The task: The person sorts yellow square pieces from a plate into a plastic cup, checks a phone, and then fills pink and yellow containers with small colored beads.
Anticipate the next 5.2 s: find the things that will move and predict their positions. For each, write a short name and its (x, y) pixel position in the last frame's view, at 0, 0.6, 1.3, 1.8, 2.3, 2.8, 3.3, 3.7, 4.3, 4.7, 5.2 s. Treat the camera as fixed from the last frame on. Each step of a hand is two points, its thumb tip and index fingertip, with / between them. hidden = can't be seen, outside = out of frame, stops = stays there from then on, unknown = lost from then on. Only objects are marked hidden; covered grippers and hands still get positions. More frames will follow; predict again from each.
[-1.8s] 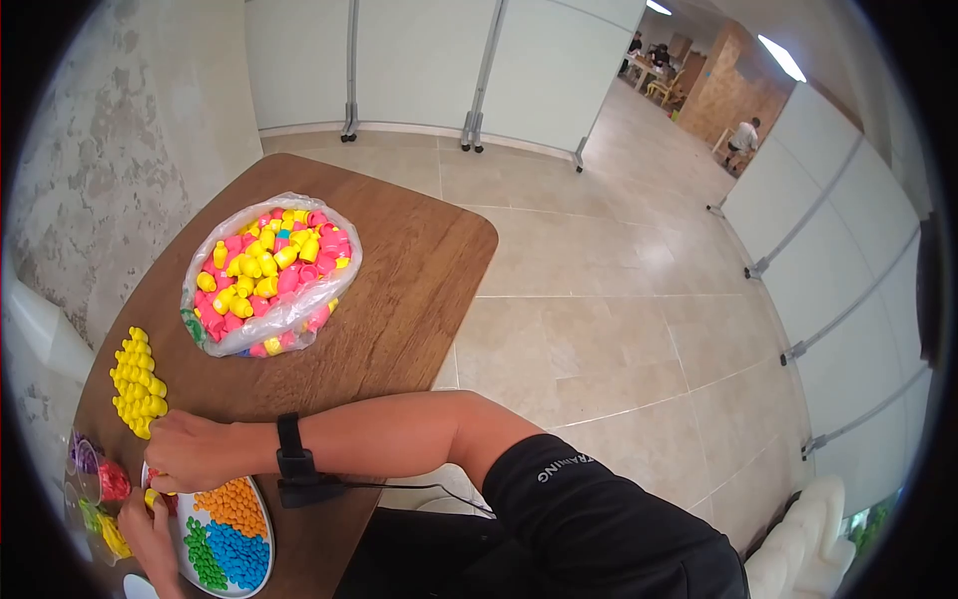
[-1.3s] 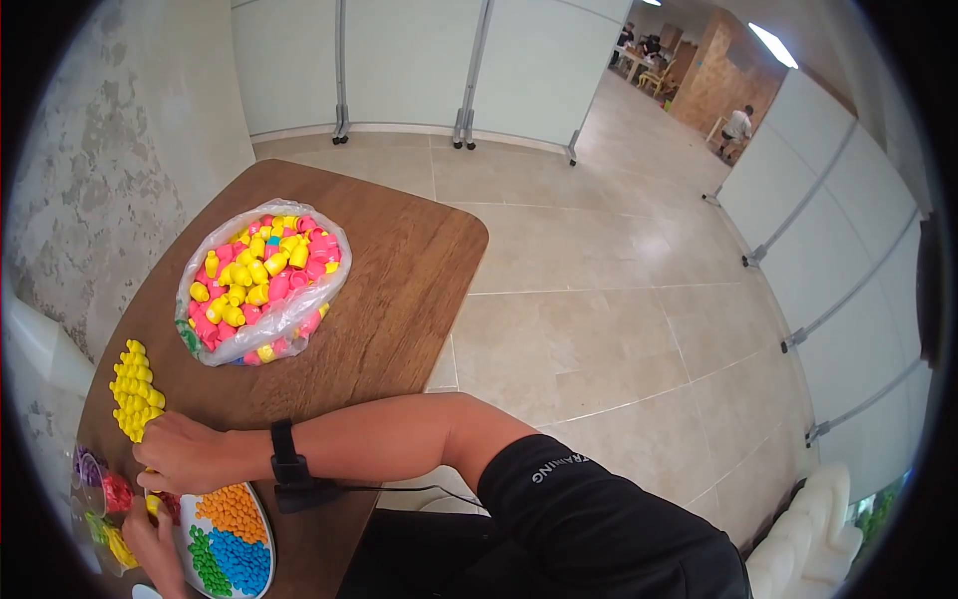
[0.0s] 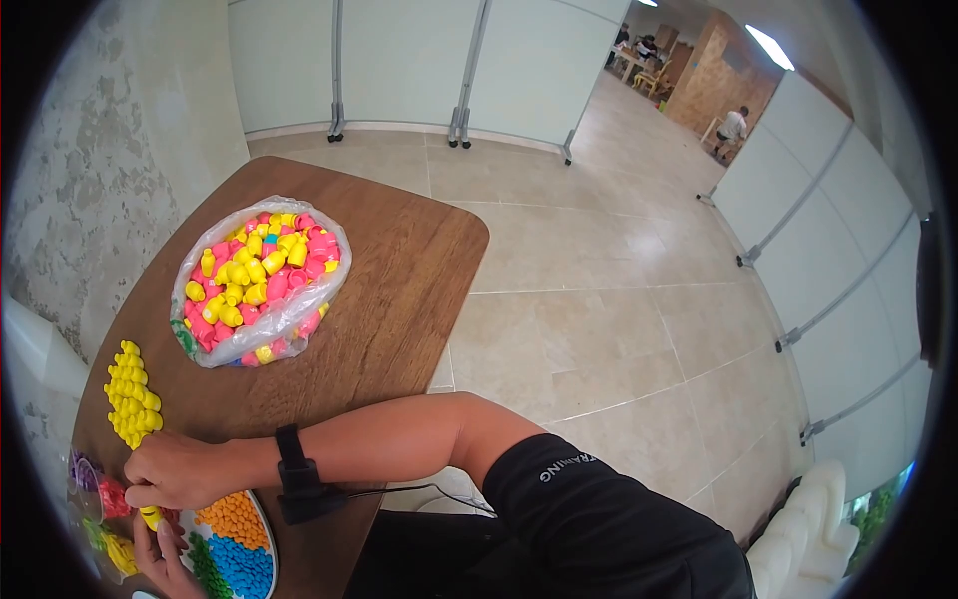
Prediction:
small yellow plastic bottle: (150, 511) (156, 517) (152, 504) (118, 449) (160, 282) (211, 266) hidden hidden hidden hidden hidden
small yellow plastic bottle: hidden hidden hidden hidden (151, 401) (151, 401) hidden hidden hidden (153, 505) (161, 502)
left hand: (158, 518)/(148, 500) (166, 519)/(150, 501) (171, 518)/(157, 502) (153, 514)/(138, 496) (156, 516)/(138, 502) (159, 518)/(141, 506) (154, 521)/(141, 507) (149, 513)/(140, 503) (160, 517)/(149, 502) (168, 519)/(153, 500) (195, 521)/(191, 524)
right hand: (140, 500)/(167, 491) (145, 508)/(168, 496) (158, 519)/(182, 496) (127, 469)/(148, 442) (150, 304)/(162, 283) (206, 277)/(212, 253) (161, 422)/(149, 402) (161, 419)/(146, 400) (157, 412)/(148, 400) (168, 518)/(160, 500) (171, 516)/(168, 505)

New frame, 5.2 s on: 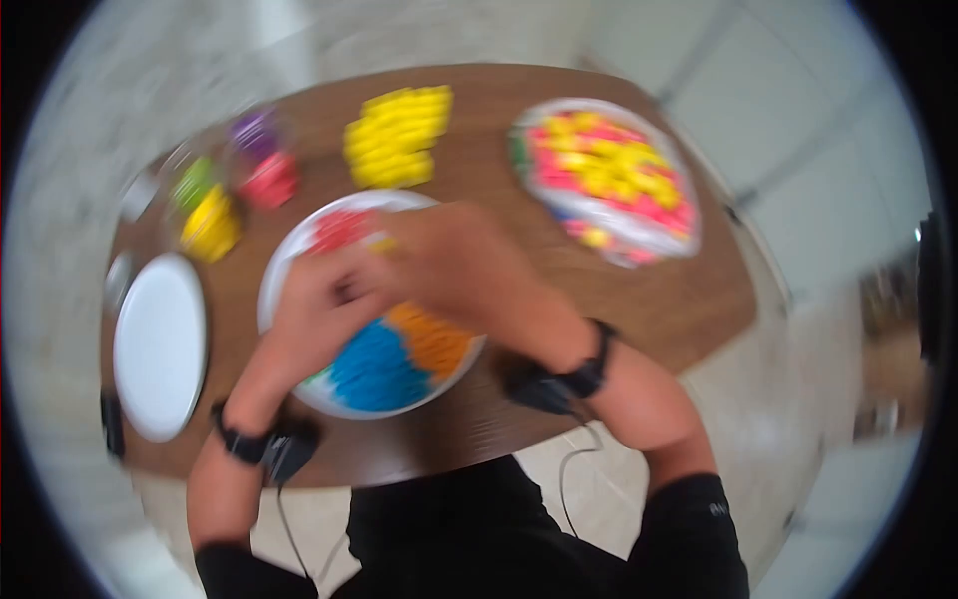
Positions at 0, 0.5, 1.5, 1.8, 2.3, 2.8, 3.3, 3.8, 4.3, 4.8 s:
small yellow plastic bottle: (383, 246) (390, 253) (410, 209) (409, 210) (408, 212) (404, 215) (363, 242) (359, 258) (368, 268) (589, 107)
yellow bottle base cap: hidden (388, 269) (318, 235) (315, 232) (318, 235) (317, 229) (351, 245) (354, 261) (361, 273) (579, 104)
left hand: (396, 294)/(383, 292) (394, 298)/(384, 277) (327, 254)/(311, 240) (325, 242)/(299, 240) (327, 242)/(300, 250) (327, 250)/(307, 232) (352, 264)/(359, 224) (363, 275)/(364, 243) (379, 283)/(378, 243) (372, 288)/(377, 227)
right hand: (381, 268)/(391, 256) (363, 231)/(400, 252) (400, 190)/(437, 214) unknown

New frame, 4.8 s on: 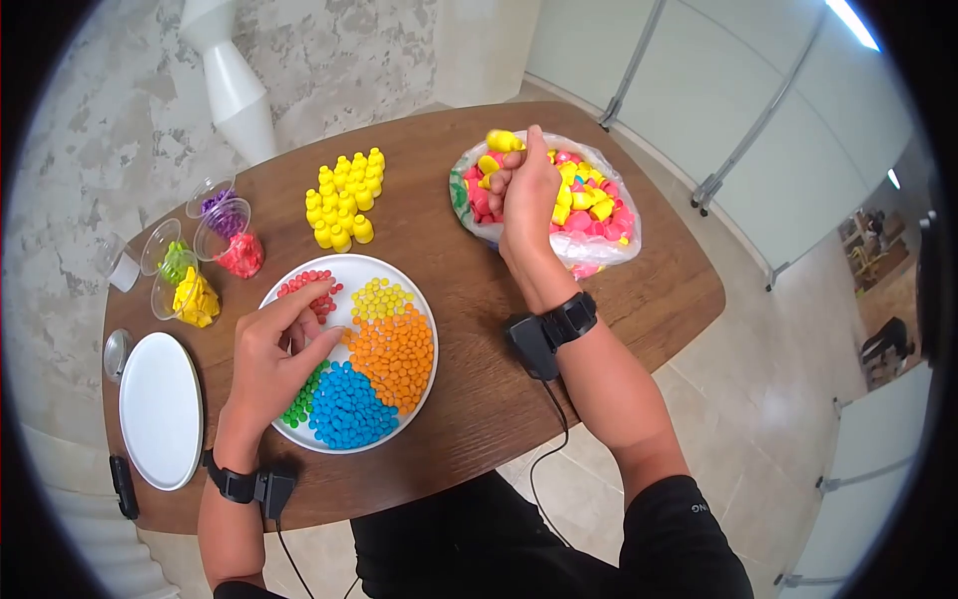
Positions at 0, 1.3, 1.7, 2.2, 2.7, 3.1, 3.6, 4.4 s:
small yellow plastic bottle: (362, 229) hidden (302, 268) (289, 296) (287, 301) (306, 314) (335, 331) (369, 250)
left hand: (333, 337)/(329, 284) (308, 309)/(311, 290) (303, 303)/(292, 267) (307, 318)/(299, 299) (305, 322)/(300, 310) (309, 326)/(301, 312) (353, 343)/(347, 325) (293, 311)/(284, 302)
right hand: (509, 130)/(496, 173) (377, 230)/(376, 224) (316, 286)/(323, 271) (304, 322)/(313, 303) (313, 327)/(329, 306) (305, 335)/(324, 317) (334, 340)/(319, 321) (359, 226)/(398, 259)

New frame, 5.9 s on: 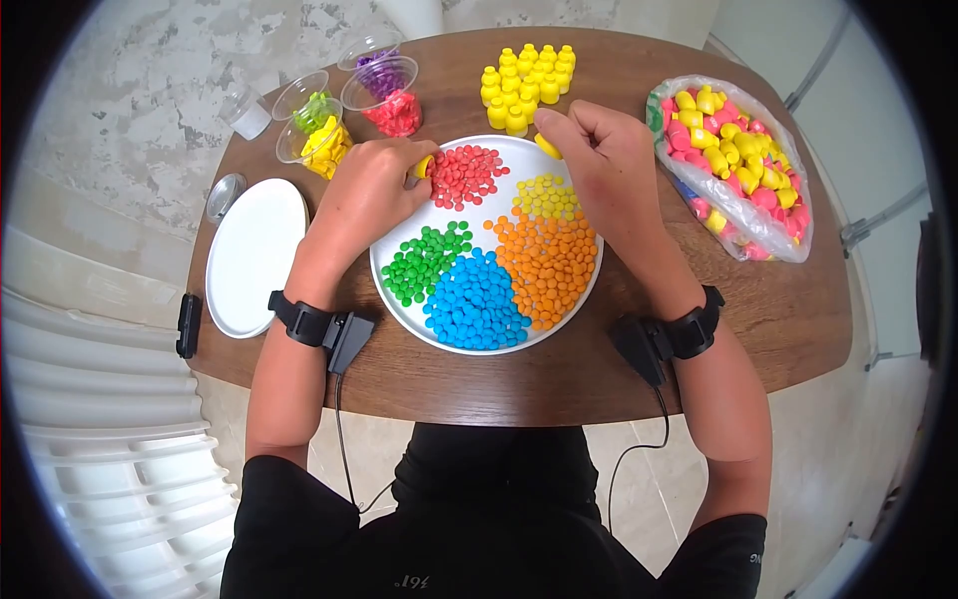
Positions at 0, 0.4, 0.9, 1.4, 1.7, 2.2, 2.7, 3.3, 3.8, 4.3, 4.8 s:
small yellow plastic bottle: (548, 145) (547, 147) (518, 144) (479, 174) (477, 176) (490, 173) (709, 102) hidden hidden hidden hidden
small yellow plastic bottle: (516, 121) (516, 121) (516, 121) (516, 121) (516, 121) (516, 121) (516, 121) (516, 121) (512, 121) (557, 128) (588, 119)
yellow bottle base cap: (424, 166) (428, 161) (444, 156) (466, 178) (466, 177) (480, 175) hidden hidden hidden hidden hidden
yellow bottle base cap: hidden hidden hidden hidden hidden hidden hidden hidden hidden (543, 128) (573, 121)
left hand: (424, 180)/(430, 151) (417, 174)/(434, 145) (450, 179)/(456, 142) (478, 201)/(493, 158) (482, 203)/(494, 149) (496, 215)/(498, 123) (480, 187)/(478, 128) (443, 162)/(441, 156) (442, 162)/(438, 157) (442, 163)/(438, 158) (450, 168)/(447, 154)
right hand: (543, 118)/(587, 156) (541, 121)/(586, 158) (520, 130)/(554, 163) (475, 180)/(515, 185) (478, 174)/(512, 193) (488, 160)/(517, 184) (705, 111)/(731, 124) (562, 150)/(520, 103) (516, 159)/(508, 118) (562, 135)/(562, 120) (583, 127)/(581, 108)

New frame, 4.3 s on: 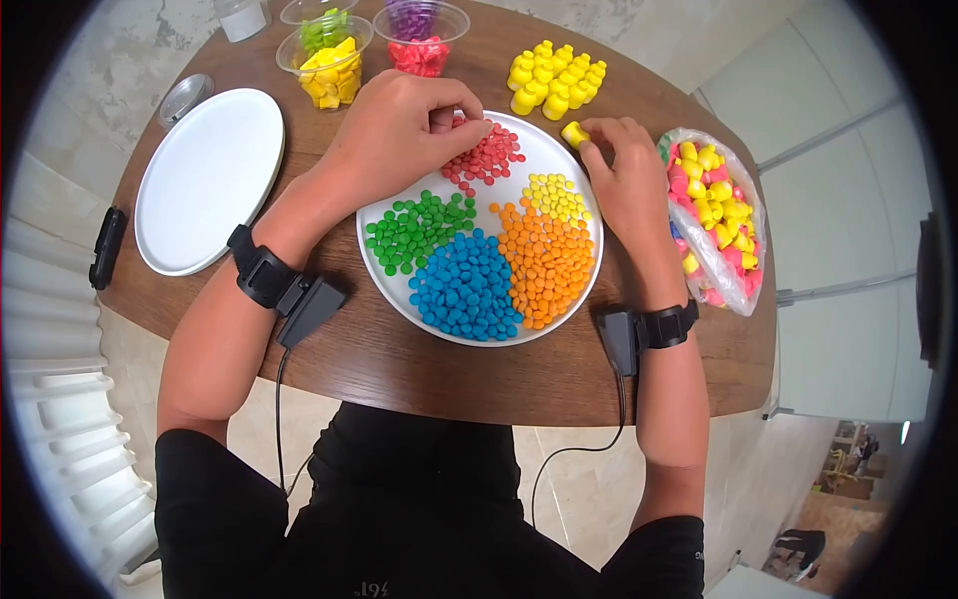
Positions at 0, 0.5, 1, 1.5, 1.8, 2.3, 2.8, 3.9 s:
small yellow plastic bottle: (575, 135) (603, 136) (531, 154) (533, 194) (554, 189) (578, 153) (564, 157) (551, 158)
yellow bottle base cap: (569, 130) (596, 134) (513, 152) (531, 196) (548, 200) (495, 130) (444, 136) (455, 125)
left hand: (475, 129)/(469, 123) (482, 138)/(481, 122) (509, 174)/(532, 133) (541, 222)/(539, 202) (559, 228)/(533, 214) (508, 165)/(511, 139) (457, 152)/(430, 133) (444, 138)/(466, 110)
right hand: (587, 145)/(589, 130) (604, 144)/(606, 125) (529, 168)/(537, 142) (535, 156)/(556, 190) (563, 140)/(564, 181) (598, 118)/(595, 176) (591, 130)/(594, 174) (583, 133)/(589, 182)

